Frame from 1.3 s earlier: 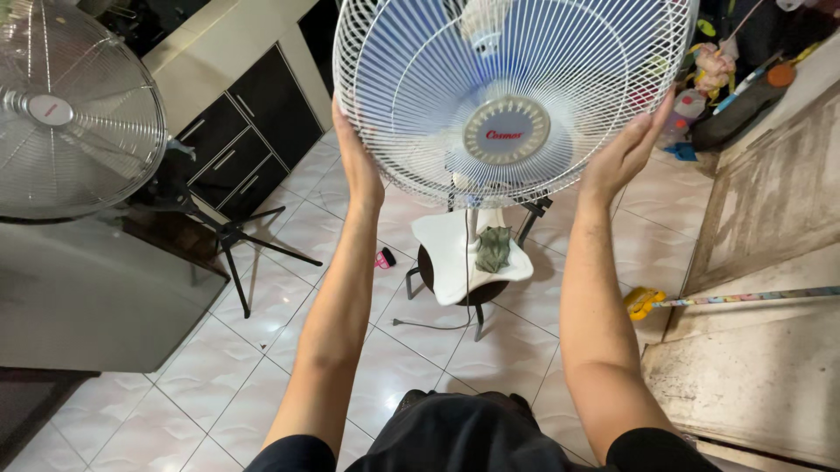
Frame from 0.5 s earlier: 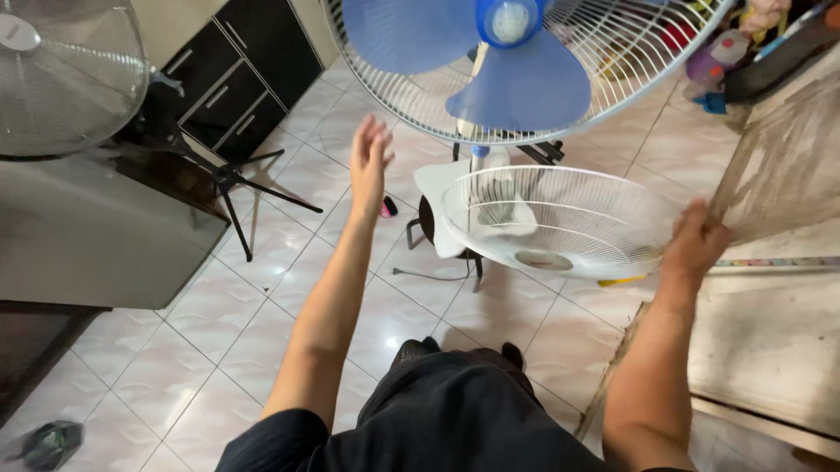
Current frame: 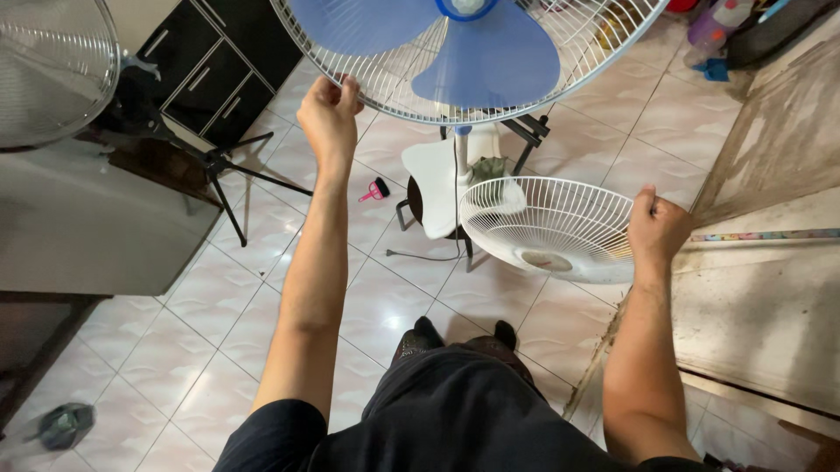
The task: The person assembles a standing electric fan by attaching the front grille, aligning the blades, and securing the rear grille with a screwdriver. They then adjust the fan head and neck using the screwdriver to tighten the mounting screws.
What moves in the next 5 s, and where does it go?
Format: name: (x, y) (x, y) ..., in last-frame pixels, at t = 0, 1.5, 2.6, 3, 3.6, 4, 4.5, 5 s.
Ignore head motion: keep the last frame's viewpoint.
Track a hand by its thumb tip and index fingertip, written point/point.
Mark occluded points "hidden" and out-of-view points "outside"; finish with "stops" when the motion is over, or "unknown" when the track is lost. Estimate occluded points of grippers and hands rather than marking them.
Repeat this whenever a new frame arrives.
white wire front fan grille: (554, 233) (504, 209) (486, 208) (469, 153) (487, 41) (504, 12) (493, 8) (491, 1)
white standing fan with blue blades: (467, 33) (488, 39) (463, 11) outside outside stops
left hand: (349, 77)/(350, 80) (359, 101)/(360, 100) outside outside (329, 75)/(258, 26) (346, 34)/outside (346, 41)/outside (344, 50)/(275, 6)
right hand: (647, 186)/(643, 214) (566, 106)/(571, 101) (606, 108)/(594, 138) (631, 103)/(609, 111) (702, 68)/(749, 27) (722, 27)/outside (691, 29)/outside (689, 26)/outside

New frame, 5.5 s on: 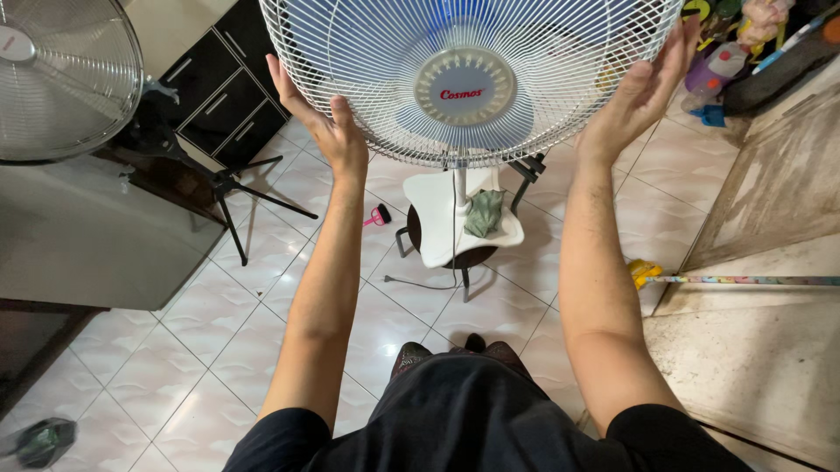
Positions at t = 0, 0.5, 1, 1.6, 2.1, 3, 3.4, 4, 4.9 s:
white wire front fan grille: (466, 55) (470, 45) (478, 29) (474, 39) (479, 37) (485, 34) (484, 34) (495, 54) (451, 66)
left hand: (339, 99)/(279, 62) (297, 88)/(300, 61) (301, 86)/(313, 62) (301, 93)/(312, 71) (305, 75)/(322, 66) outside outside (324, 112)/(330, 94) (323, 131)/(325, 102)
right hand: (643, 72)/(676, 24) (644, 70)/(678, 22) (654, 67)/(661, 31) (651, 77)/(668, 37) (651, 80)/(677, 41) (648, 78)/(673, 42) (650, 77)/(670, 44) (663, 85)/(686, 53) (567, 119)/(600, 87)

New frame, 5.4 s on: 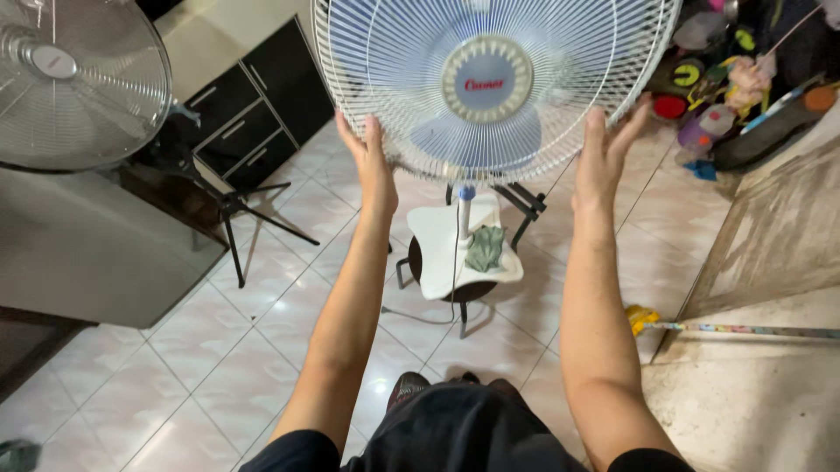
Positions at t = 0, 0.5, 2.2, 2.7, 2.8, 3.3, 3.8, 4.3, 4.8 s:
white wire front fan grille: (488, 59) (500, 59) (510, 54) (494, 69) (483, 75) (471, 73) (474, 45) (482, 49) (484, 73)
white standing fan with blue blades: (480, 66) (491, 69) (502, 55) (480, 65) (480, 65) (480, 65) (473, 47) (478, 54) (475, 79)
left hand: (369, 117)/(340, 107) (389, 82)/(318, 39) (407, 86)/(344, 56) (392, 104)/(322, 77) (388, 121)/(318, 95) (399, 159)/(338, 138) (383, 93)/(332, 93) (397, 114)/(344, 120) (377, 176)/(377, 161)
right hand: (601, 108)/(650, 93) (627, 84)/(691, 42) outside (649, 73)/(711, 40) (619, 117)/(665, 92) (556, 163)/(621, 143) (600, 68)/(655, 37) (624, 46)/(655, 29) (582, 162)/(582, 144)

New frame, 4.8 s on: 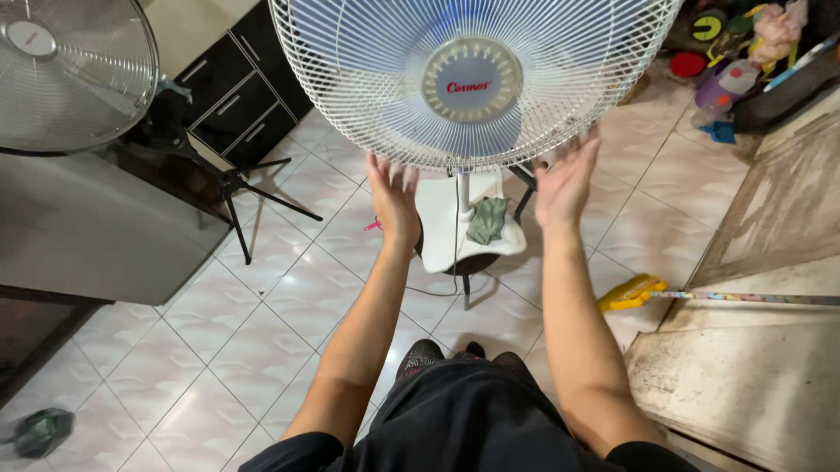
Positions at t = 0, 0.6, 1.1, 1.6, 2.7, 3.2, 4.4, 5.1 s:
white wire front fan grille: (472, 55) (472, 55) (472, 55) hidden hidden hidden outside outside
white standing fan with blue blades: (469, 52) (469, 52) (469, 52) hidden hidden hidden outside outside
black-handled screwdriver: hidden hidden hidden outside outside (327, 228) outside outside
left hand: (375, 165)/(376, 147) (316, 124)/(293, 96) (328, 175)/(288, 143) (148, 460)/outside outside outside outside outside
right hand: (596, 144)/(596, 122) (659, 134)/(671, 102) (596, 143)/(665, 120) (221, 316)/(193, 275) outside (329, 254)/(329, 243) outside outside

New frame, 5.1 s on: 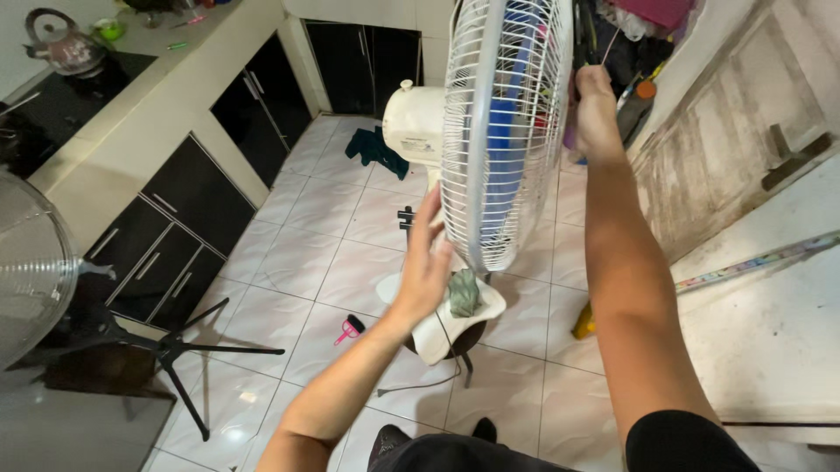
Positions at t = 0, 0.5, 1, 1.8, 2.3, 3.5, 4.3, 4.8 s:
black-handled screwdriver: (587, 39) (648, 28) (641, 23) (634, 21) (627, 25) (646, 29) (658, 23) (671, 24)
left hand: (449, 238)/(435, 186) (442, 19)/(462, 19) outside outside outside outside stops
right hand: (591, 64)/(580, 71) (646, 51)/(666, 40) (563, 28)/(585, 19) (557, 14)/(581, 20) (541, 36)/(590, 52) (581, 18)/(609, 28) (595, 40)/(599, 2) (602, 13)/(644, 8)

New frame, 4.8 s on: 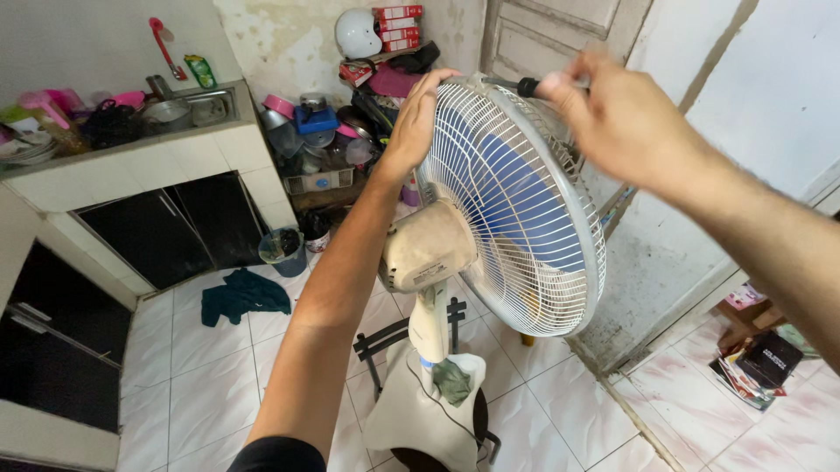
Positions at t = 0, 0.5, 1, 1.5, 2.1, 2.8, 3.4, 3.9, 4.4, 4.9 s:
right hand: (549, 96)/(572, 82) (543, 94)/(561, 71) (552, 120)/(515, 102) (554, 128)/(544, 99) (553, 114)/(559, 90) (549, 92)/(569, 95) (553, 111)/(551, 95) (561, 119)/(552, 102) (551, 121)/(524, 87) (537, 107)/(561, 110)

